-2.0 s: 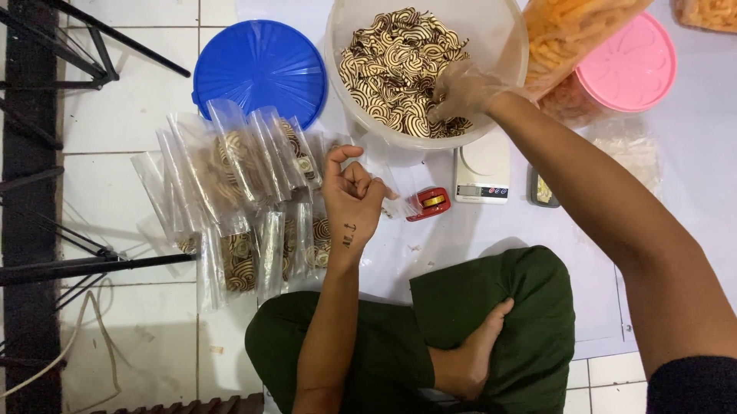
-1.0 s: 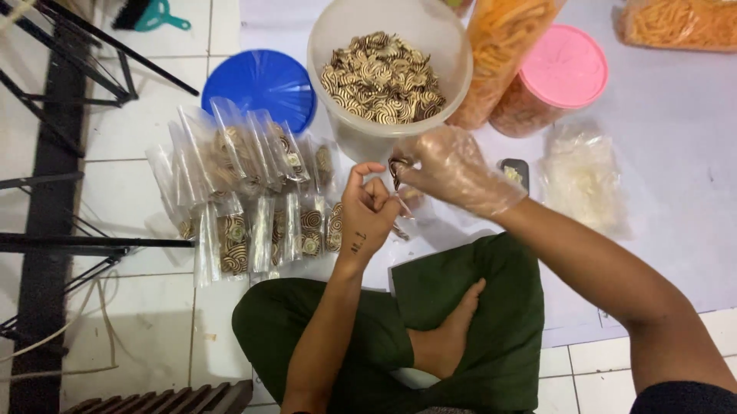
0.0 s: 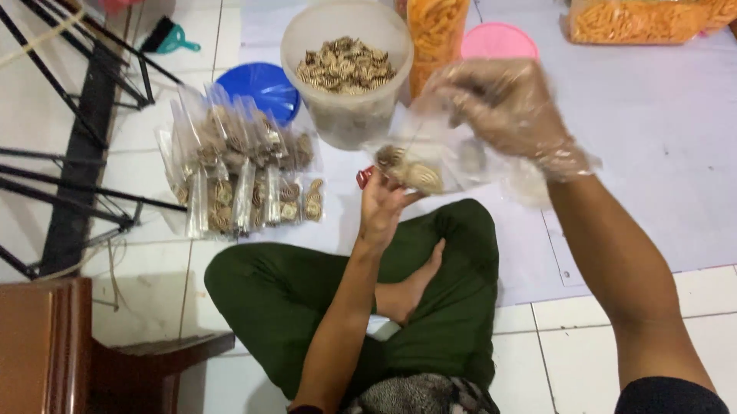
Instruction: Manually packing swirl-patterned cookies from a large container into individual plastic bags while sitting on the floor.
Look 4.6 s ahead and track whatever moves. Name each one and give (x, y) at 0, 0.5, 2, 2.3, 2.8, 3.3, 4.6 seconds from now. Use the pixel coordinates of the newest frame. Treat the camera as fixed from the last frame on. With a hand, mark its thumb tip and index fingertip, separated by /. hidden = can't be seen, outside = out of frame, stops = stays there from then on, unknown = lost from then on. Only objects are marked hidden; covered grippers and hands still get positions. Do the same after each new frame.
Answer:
clear plastic bag: (428, 149) (435, 159) (456, 201) (490, 165) (443, 120) (417, 127) (417, 135)
handful of swirl cookies: (409, 170) (410, 191) (428, 203) (495, 149) (449, 121) (413, 119) (413, 124)
left hand: (403, 195)/(397, 156) (413, 200)/(418, 173) (415, 212)/(425, 207) (399, 215)/(405, 217) (355, 214)/(361, 214) (358, 216)/(361, 215) (363, 220)/(362, 220)
right hand: (444, 97)/(435, 86) (478, 103)/(477, 84) (491, 156)/(480, 158) (519, 137)/(506, 134) (470, 93)/(468, 96) (448, 128)/(442, 125) (434, 175)/(438, 147)

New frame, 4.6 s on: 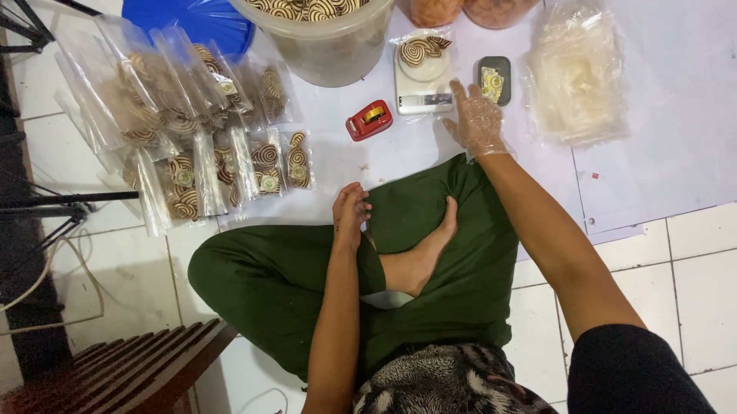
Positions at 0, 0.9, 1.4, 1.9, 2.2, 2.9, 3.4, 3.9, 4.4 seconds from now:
clear plastic bag: (426, 67) (458, 130) (417, 260) (350, 209) (353, 156) (354, 162) stops
handful of swirl cookies: (421, 51) (457, 141) (418, 243) (337, 202) (337, 159) (338, 158) (339, 168) stops
left hand: (360, 188)/(358, 185) (410, 243)/(407, 213) (333, 187)/(376, 185) (342, 152)/(364, 169) (323, 134)/(333, 127) (329, 139)/(338, 142) (327, 147)/(337, 150) stops
right hand: (448, 123)/(455, 83) (487, 100)/(479, 95) (422, 226)/(408, 228) (321, 174)/(324, 179) outside outside (315, 53)/(314, 38) (312, 68)/(320, 57) (302, 25)/(323, 32)

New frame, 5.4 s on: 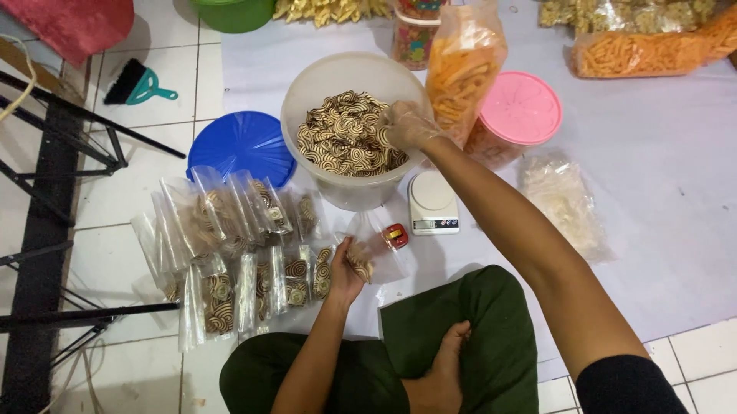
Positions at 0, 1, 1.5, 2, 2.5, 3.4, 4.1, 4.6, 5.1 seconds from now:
clear plastic bag: (372, 250) (431, 232) (450, 250) (443, 254) (442, 255) (492, 304) (466, 203) (429, 183) (429, 183)
handful of swirl cookies: (358, 263) (412, 254) (426, 279) (423, 280) (428, 276) (479, 334) (456, 221) (421, 174) (421, 174)
round swirl cookie: (383, 130) (550, 254) (543, 262) (504, 266) (464, 261) hidden hidden hidden hidden
left hand: (345, 238)/(353, 241) (390, 243)/(405, 230) (410, 270)/(415, 251) (408, 267)/(411, 256) (408, 259)/(415, 253) (441, 301)/(445, 284) (366, 310)/(361, 286) (376, 256)/(373, 248) (392, 263)/(389, 258)
right hand: (379, 133)/(387, 119) (559, 250)/(574, 234) (547, 264)/(561, 252) (516, 262)/(516, 254) (475, 260)/(486, 243) (595, 339)/(581, 325) (499, 192)/(497, 193) (452, 202)/(453, 203) (430, 212)/(428, 219)

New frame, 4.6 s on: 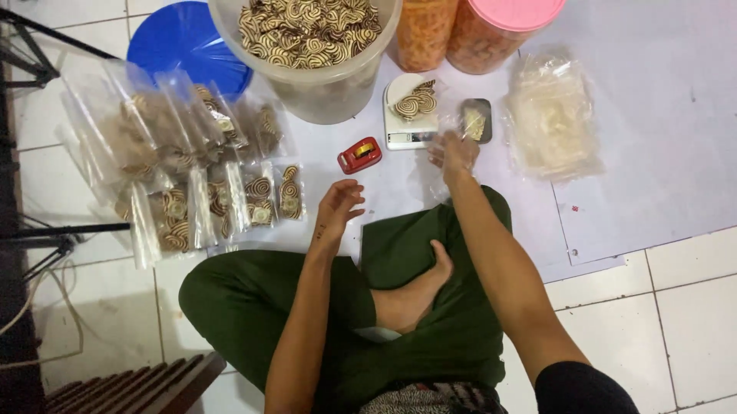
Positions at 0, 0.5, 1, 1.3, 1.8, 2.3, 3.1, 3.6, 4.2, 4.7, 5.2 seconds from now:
clear plastic bag: (424, 109) (424, 109) (424, 109) (424, 109) (450, 205) (455, 207) (469, 228) (472, 257) (470, 283) (433, 229) (456, 233)
handful of swirl cookies: (415, 102) (415, 102) (415, 102) (415, 102) (413, 149) (410, 216) (438, 239) (431, 271) (432, 291) (399, 244) hidden
left hand: (358, 192)/(357, 183) (378, 199)/(376, 193) (373, 199)/(370, 194) (371, 200)/(367, 196) (399, 201)/(429, 218) (384, 198)/(403, 191) (422, 236)/(428, 209) (399, 277)/(417, 239) (404, 271)/(425, 277) (362, 224)/(371, 213) (459, 210)/(412, 155)
right hand: (448, 132)/(450, 132) (423, 143)/(422, 151) (434, 140)/(427, 155) (437, 142)/(429, 152) (456, 158)/(457, 174) (526, 201)/(518, 237) (567, 257)/(552, 235) (581, 269)/(607, 288) (531, 288)/(521, 258) (490, 231)/(475, 232) (454, 240)/(465, 240)

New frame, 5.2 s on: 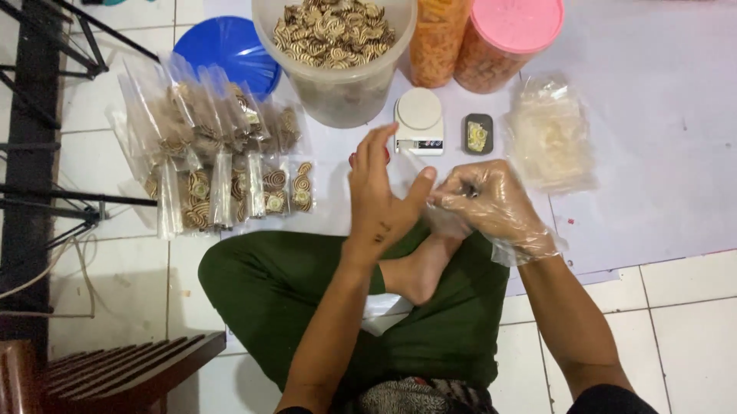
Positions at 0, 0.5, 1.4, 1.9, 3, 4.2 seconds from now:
clear plastic bag: (435, 201) (445, 215) (432, 203) (439, 190) (448, 180) (252, 235)
handful of swirl cookies: hidden hidden hidden hidden (416, 176) (262, 238)
left hand: (435, 170)/(398, 126) (441, 185)/(420, 209) (454, 172)/(419, 134) (421, 174)/(417, 159) (397, 165)/(402, 144) (192, 249)/(202, 242)
right hand: (432, 202)/(441, 202) (456, 186)/(475, 222) (443, 193)/(453, 207) (462, 178)/(459, 181) (460, 167)/(458, 147) (206, 275)/(194, 250)

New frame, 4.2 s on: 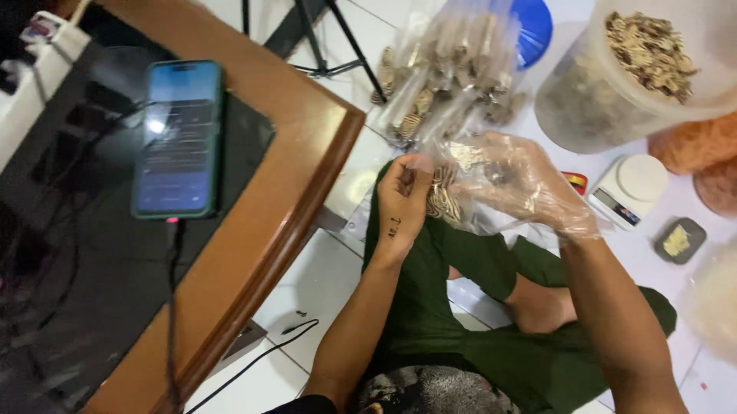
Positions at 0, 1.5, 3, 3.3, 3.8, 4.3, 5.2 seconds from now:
clear plastic bag: (466, 186) (510, 228) (515, 229) (547, 185) (629, 199) (629, 204) (655, 222)
handful of swirl cookies: (443, 193) (464, 241) (489, 229) (537, 205) (613, 225) (609, 232) (625, 236)
swirl cookie piece: hidden (495, 214) (659, 146) hidden hidden hidden hidden
left hand: (429, 162)/(431, 163) (454, 246)/(449, 198) (479, 210)/(487, 207) (522, 190)/(537, 171) (585, 235)/(589, 212) (587, 245)/(584, 209) (662, 174)/(662, 190)
right hand: (452, 190)/(453, 165) (524, 221)/(514, 190) (677, 149)/(672, 160) (703, 101)/(701, 95) (696, 195)/(688, 179) (716, 217)/(697, 198) (708, 238)/(693, 243)

